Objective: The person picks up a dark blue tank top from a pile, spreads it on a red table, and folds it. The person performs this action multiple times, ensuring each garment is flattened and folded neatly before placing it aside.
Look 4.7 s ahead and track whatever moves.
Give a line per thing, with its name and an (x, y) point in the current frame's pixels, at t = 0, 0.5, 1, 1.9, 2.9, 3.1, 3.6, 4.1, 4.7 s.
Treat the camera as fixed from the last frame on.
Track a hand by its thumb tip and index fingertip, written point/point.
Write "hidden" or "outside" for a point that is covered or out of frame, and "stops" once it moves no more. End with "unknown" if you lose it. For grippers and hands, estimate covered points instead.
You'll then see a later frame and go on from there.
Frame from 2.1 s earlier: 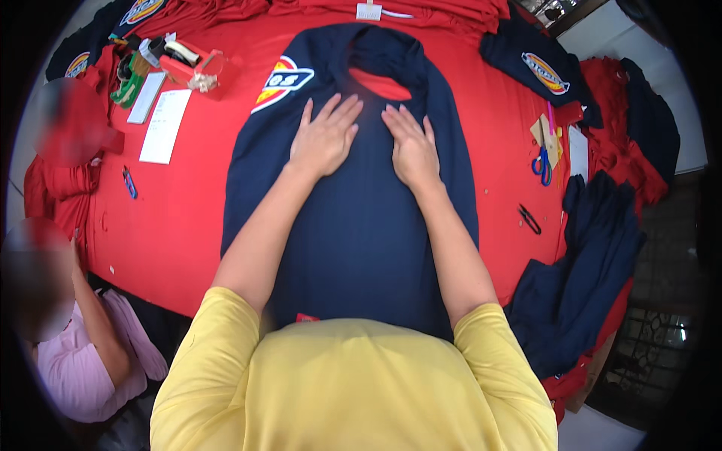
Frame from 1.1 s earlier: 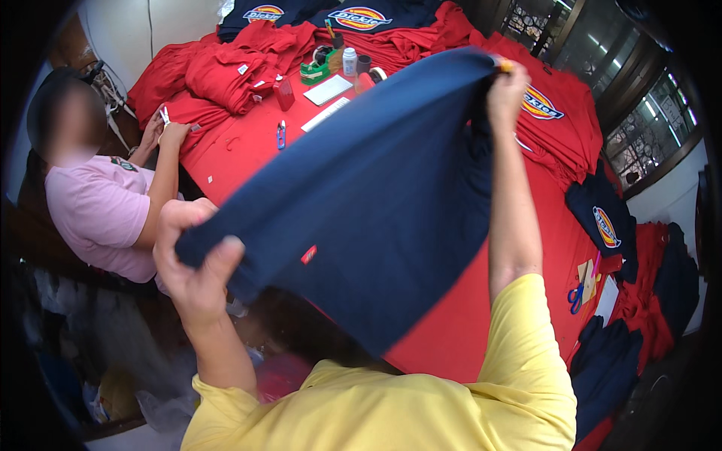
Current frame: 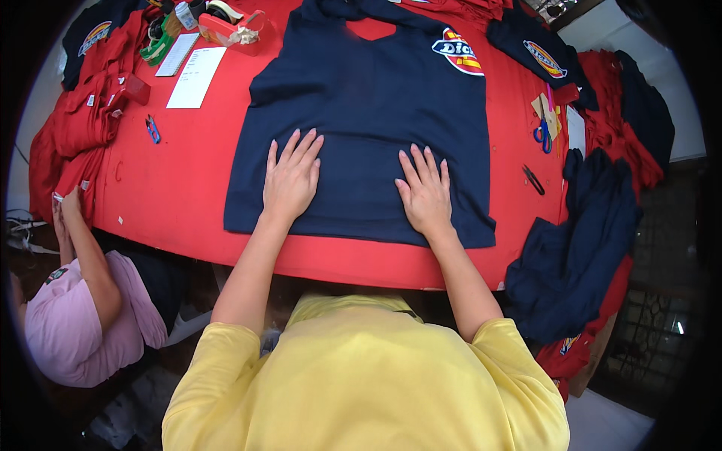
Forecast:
navy Dickies tank top: (361, 130) (359, 159) (361, 132) (367, 153) (376, 148) (377, 149) (641, 55) hidden (382, 178)
left hand: (313, 164)/(319, 141) (316, 200)/(322, 178) (329, 79)/(331, 61) (254, 254)/(254, 231) (390, 241)/(385, 234) (384, 239)/(377, 230) unknown
right hand: (399, 183)/(404, 157) (406, 207)/(404, 185) (394, 93)/(387, 74) (447, 268)/(462, 246) (391, 233)/(390, 245) (419, 239)/(420, 244) unknown

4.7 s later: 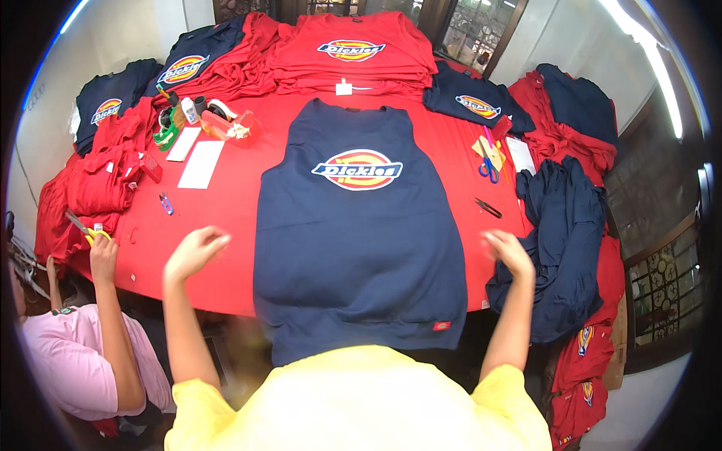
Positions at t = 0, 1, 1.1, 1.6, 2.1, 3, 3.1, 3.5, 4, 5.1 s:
navy Dickies tank top: (359, 231) (360, 115) (358, 137) (357, 246) (359, 255) (351, 246) (352, 247) (353, 249) (358, 247) (438, 219)
left hand: (230, 240)/(226, 242) (183, 135)/(181, 111) (198, 182)/(194, 157) (244, 309)/(236, 297) (274, 209)/(274, 199) (300, 168)/(296, 168) (302, 166)/(296, 166) (309, 167)/(301, 162) (326, 214)/(328, 201) (203, 161)/(208, 158)
right hand: (489, 235)/(484, 237) (542, 163)/(542, 155) (515, 198)/(518, 188) (473, 294)/(479, 294) (447, 206)/(446, 203) (406, 165)/(414, 167) (403, 162)/(412, 166) (396, 163)/(408, 163) (411, 207)/(412, 195) (566, 208)/(545, 197)

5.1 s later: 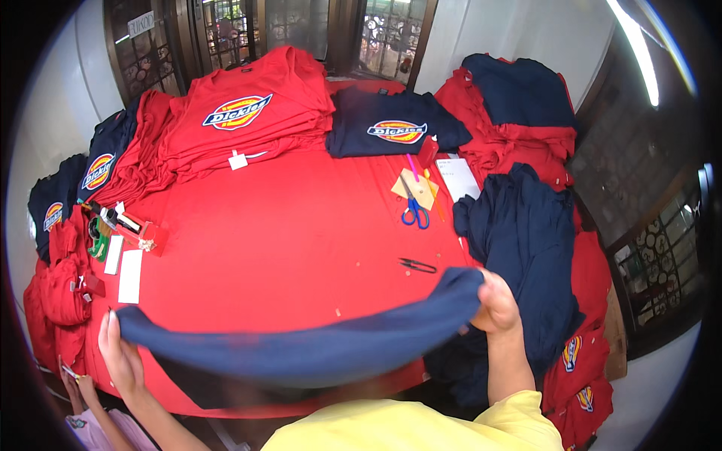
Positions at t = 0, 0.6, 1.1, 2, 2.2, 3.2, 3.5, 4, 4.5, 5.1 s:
navy Dickies tank top: (305, 352) (293, 333) (294, 335) (267, 329) (271, 335) (290, 332) (343, 357) (429, 65) (397, 127) (397, 127)
left hand: (109, 315)/(113, 309) (197, 399)/(188, 392) (209, 290)/(209, 292) (299, 359)/(302, 345) (327, 394)/(311, 350) (191, 391)/(180, 384) (143, 334)/(139, 307) (320, 40)/(318, 31) (340, 197)/(341, 179) (357, 318)/(363, 297)
right hand: (495, 292)/(466, 276) (433, 353)/(432, 351) (364, 251)/(365, 260) (303, 357)/(295, 335) (311, 372)/(298, 355) (429, 317)/(422, 314) (532, 248)/(519, 246) (534, 67)/(528, 69) (492, 149)/(490, 147) (571, 218)/(583, 215)

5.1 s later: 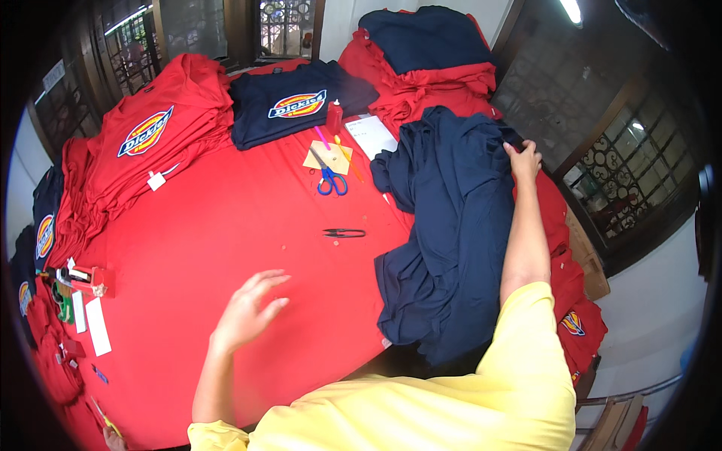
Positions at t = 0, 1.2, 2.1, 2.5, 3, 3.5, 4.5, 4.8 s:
navy Dickies tank top: (465, 203) (243, 392) (262, 441) (260, 435) (272, 429) (247, 429) (234, 335) (233, 339)
left hand: (284, 305)/(284, 282) (191, 371)/(179, 356) (189, 448)/(208, 430) (184, 440)/(184, 427) (197, 441)/(217, 430) (168, 448)/(174, 430) (137, 283)/(155, 280) (143, 286)/(161, 284)
right hand: (498, 147)/(512, 142) (222, 368)/(215, 340) (382, 392)/(328, 404) (421, 392)/(395, 385) (393, 362)/(366, 366) (415, 363)/(385, 362) (253, 204)/(239, 225) (244, 221)/(236, 239)

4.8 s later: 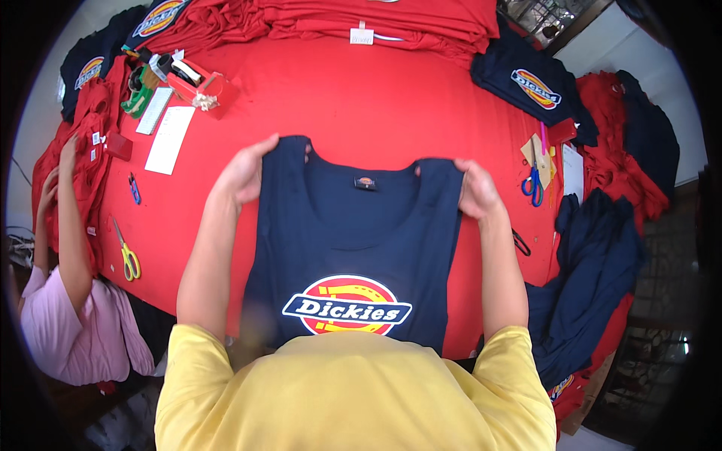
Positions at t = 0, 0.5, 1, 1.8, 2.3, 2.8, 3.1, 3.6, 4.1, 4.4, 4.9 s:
navy Dickies tank top: (355, 265) (349, 286) (346, 296) (351, 287) (352, 288) (360, 298) (341, 299) (337, 309) stops
black thread snips: (520, 242) (520, 242) (520, 242) (520, 242) (520, 242) (520, 242) (511, 234) (350, 265) (331, 276) (347, 263) (330, 255)
left hand: (275, 135)/(300, 146) (374, 312)/(375, 277) (376, 350)/(376, 289) (336, 269)/(353, 263) (312, 246)/(316, 260) (325, 228)/(325, 221) (279, 195)/(284, 189) (300, 222)/(307, 213) (310, 236)/(316, 227) (303, 229)/(313, 228) (295, 231)/(301, 227)
right hand: (456, 159)/(428, 164) (358, 313)/(357, 280) (349, 327)/(354, 285) (380, 248)/(381, 235) (393, 226)/(386, 233) (461, 219)/(468, 200) (510, 238)/(519, 230) (349, 264)/(354, 244) (327, 272)/(336, 256) (345, 260)/(352, 238) (332, 252)/(349, 234)

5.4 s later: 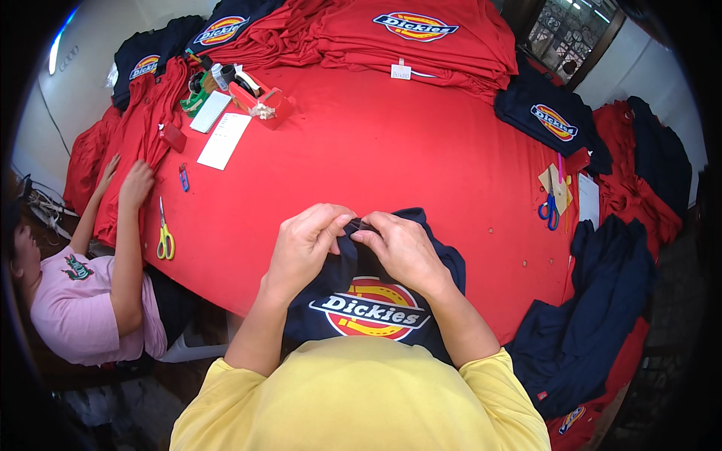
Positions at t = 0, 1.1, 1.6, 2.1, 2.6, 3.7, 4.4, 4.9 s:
navy Dickies tank top: (368, 289) (391, 236) (383, 254) (387, 246) (382, 247) (397, 253) (401, 253) (393, 249)
black thread snips: (361, 227) (562, 152) (515, 207) (513, 217) (510, 227) (510, 227) (520, 225) (517, 226)
left hand: (340, 215)/(342, 214) (293, 117)/(296, 107) (294, 167)/(296, 159) (294, 248)/(283, 242) (340, 271)/(339, 266) (338, 274)/(338, 269) (376, 183)/(375, 179) (308, 133)/(304, 141)
right hand: (360, 233)/(371, 223) (531, 164)/(534, 158) (500, 212)/(500, 200) (502, 202)/(514, 189) (350, 139)/(348, 132) (358, 280)/(358, 276) (521, 234)/(529, 228) (515, 235)/(524, 234)

